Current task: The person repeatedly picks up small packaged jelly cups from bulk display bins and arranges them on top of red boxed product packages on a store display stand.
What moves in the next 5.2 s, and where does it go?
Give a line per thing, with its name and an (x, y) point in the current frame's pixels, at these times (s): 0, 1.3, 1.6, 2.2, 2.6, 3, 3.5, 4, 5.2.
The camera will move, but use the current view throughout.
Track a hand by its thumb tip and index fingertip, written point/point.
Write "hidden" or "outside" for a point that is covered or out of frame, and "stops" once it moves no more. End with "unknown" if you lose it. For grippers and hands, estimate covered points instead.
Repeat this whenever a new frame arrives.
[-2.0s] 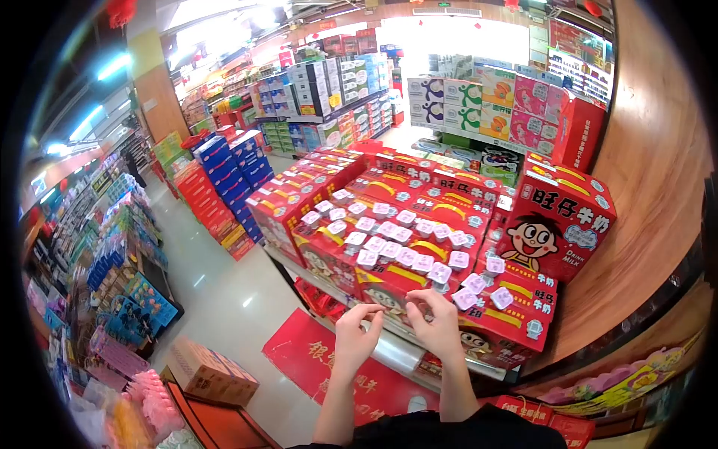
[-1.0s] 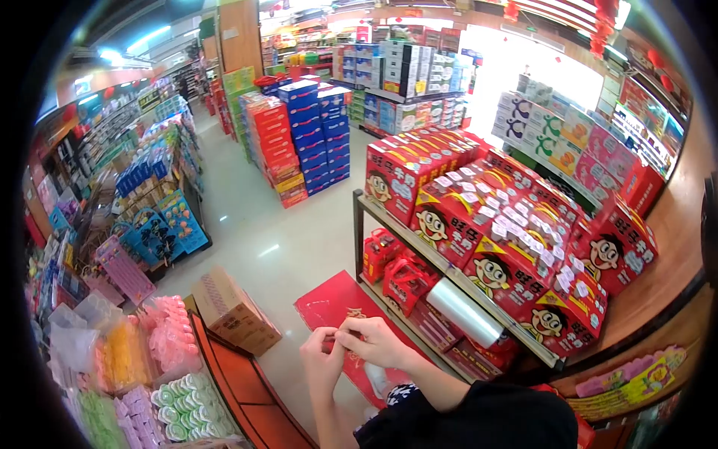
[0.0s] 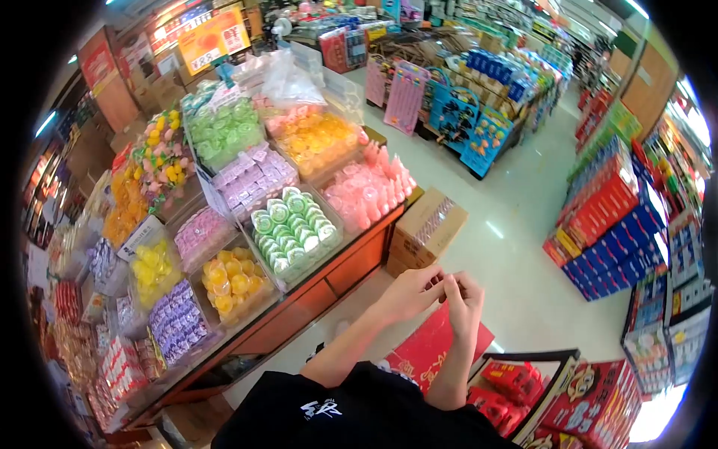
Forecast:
purple square jelly cup: hidden (259, 153) (259, 153) (266, 148) (285, 139) (367, 157) (468, 328) outside outside
left hand: (449, 282)/(442, 285) (261, 161)/(261, 162) (265, 162)/(260, 161) (265, 158)/(263, 153) (276, 143)/(275, 138) (351, 156)/(354, 148) (458, 316)/(465, 308) outside/(467, 448) outside
right hand: (447, 277)/(442, 284) (273, 149)/(274, 150) (264, 154)/(265, 150) (271, 148)/(272, 145) (288, 138)/(291, 134) (369, 158)/(377, 151) (468, 337)/(481, 330) outside unknown

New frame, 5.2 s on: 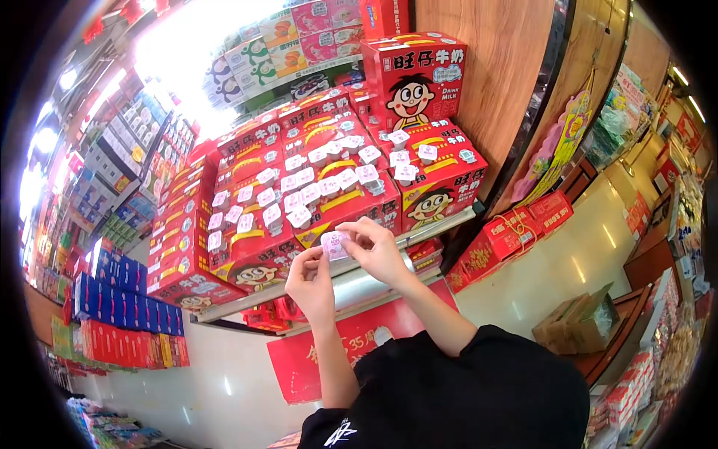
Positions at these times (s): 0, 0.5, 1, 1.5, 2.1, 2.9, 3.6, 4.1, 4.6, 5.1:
purple square jelly cup: (335, 245) (377, 188) (449, 139) (443, 145) (450, 139) hidden hidden hidden hidden hidden
left hand: (325, 254)/(320, 249) (364, 195)/(361, 188) (450, 158)/(447, 150) (458, 156)/(453, 149) (445, 190)/(440, 186) (393, 432)/(382, 430) outside outside unknown
right hand: (344, 244)/(339, 229) (384, 191)/(383, 177) (456, 137)/(459, 126) (449, 137)/(448, 134) (455, 135)/(454, 134) outside outside outside unknown

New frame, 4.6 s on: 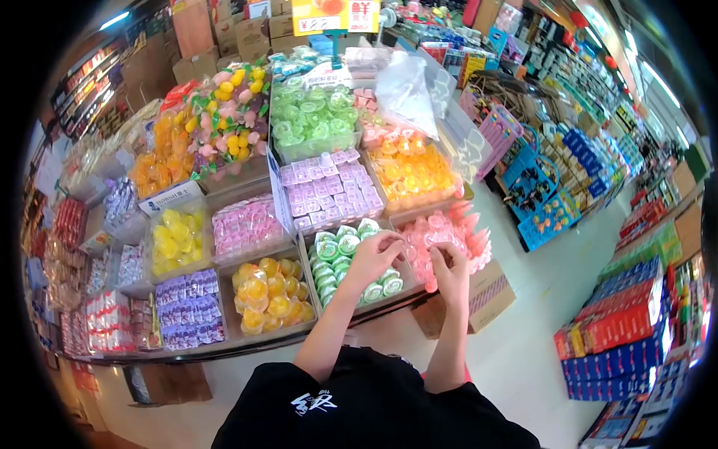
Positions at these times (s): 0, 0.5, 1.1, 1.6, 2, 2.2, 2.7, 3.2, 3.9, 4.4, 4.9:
purple square jelly cup: hidden hidden hidden (323, 146) (330, 143) (331, 138) (385, 168) (521, 279) outside hidden hidden
left hand: (400, 244)/(403, 242) (337, 192)/(332, 183) (330, 170)/(317, 164) (319, 160)/(313, 160) (327, 150)/(326, 152) (331, 146)/(328, 146) (389, 195)/(382, 173) (497, 292)/(500, 272) outside outside unknown
right hand: (433, 250)/(432, 248) (371, 189)/(371, 186) (348, 171)/(348, 165) (326, 154)/(327, 151) (331, 158)/(333, 156) (337, 152)/(344, 147) (387, 197)/(395, 178) (490, 290)/(505, 282) outside outside unknown

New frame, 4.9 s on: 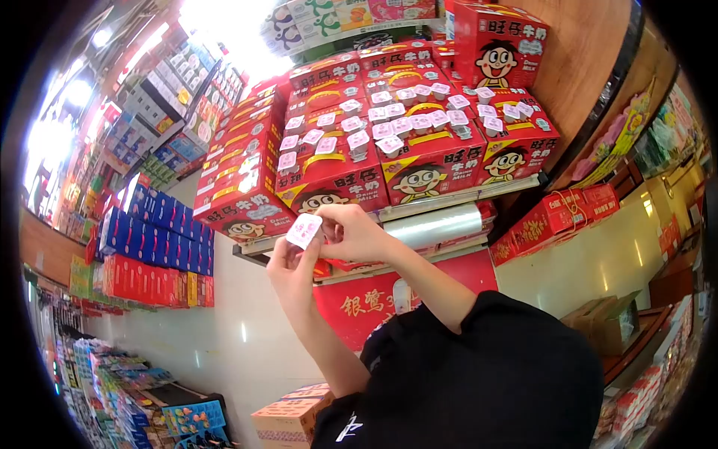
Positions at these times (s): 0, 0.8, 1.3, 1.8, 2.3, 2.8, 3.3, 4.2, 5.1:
purple square jelly cup: (304, 231) (294, 127) (470, 109) (552, 103) (562, 108) (580, 100) (582, 118) hidden hidden
left hand: (312, 242)/(302, 228) (314, 154)/(297, 137) (467, 136)/(464, 119) (540, 134)/(538, 116) (543, 134)/(535, 125) (540, 139)/(533, 129) (447, 203)/(446, 193) outside outside
right hand: (316, 251)/(319, 230) (309, 157)/(316, 144) (462, 131)/(479, 123) (540, 124)/(546, 117) (548, 131)/(546, 124) (563, 127)/(561, 109) (465, 198)/(449, 188) outside outside

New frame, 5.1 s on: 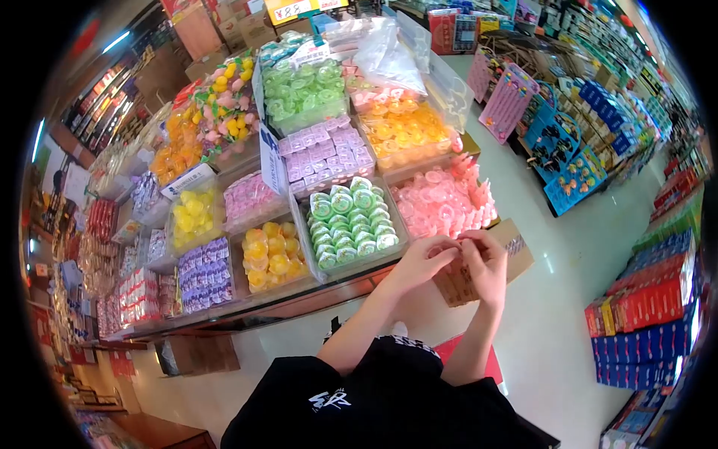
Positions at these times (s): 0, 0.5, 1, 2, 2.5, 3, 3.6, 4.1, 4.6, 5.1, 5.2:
purple square jelly cup: hidden hidden hidden (318, 135) (372, 110) (489, 212) outside outside hidden hidden hidden
left hand: (457, 252)/(462, 251) (362, 164)/(368, 163) (314, 144)/(318, 143) (320, 140)/(320, 138) (378, 116)/(377, 110) (489, 217)/(499, 205) outside/(546, 444) outside unknown
right hand: (467, 241)/(462, 235) (376, 166)/(375, 163) (339, 151)/(340, 150) (332, 143)/(336, 140) (387, 124)/(391, 119) (494, 225)/(500, 212) (515, 448)/(531, 447) outside unknown

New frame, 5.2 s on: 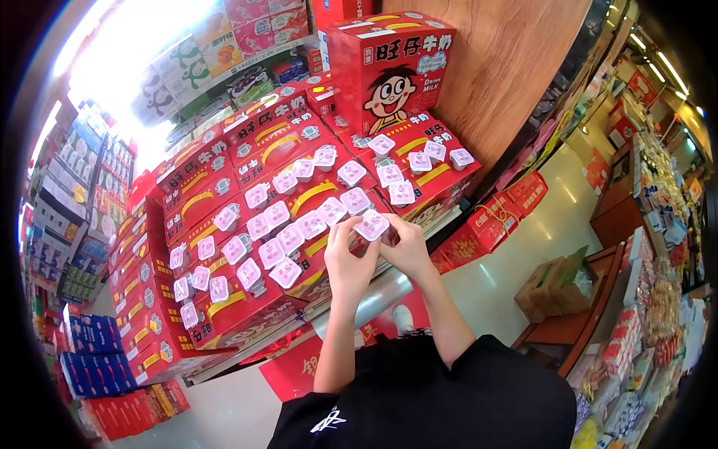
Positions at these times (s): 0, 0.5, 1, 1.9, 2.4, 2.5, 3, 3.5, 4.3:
purple square jelly cup: (371, 226) (380, 208) (385, 214) hidden hidden hidden hidden hidden hidden
left hand: (375, 238)/(361, 219) (380, 225)/(357, 209) (362, 277)/(352, 269) outside outside outside outside unknown
right hand: (373, 239)/(376, 217) (385, 222)/(387, 214) (382, 290)/(384, 286) outside outside outside outside unknown

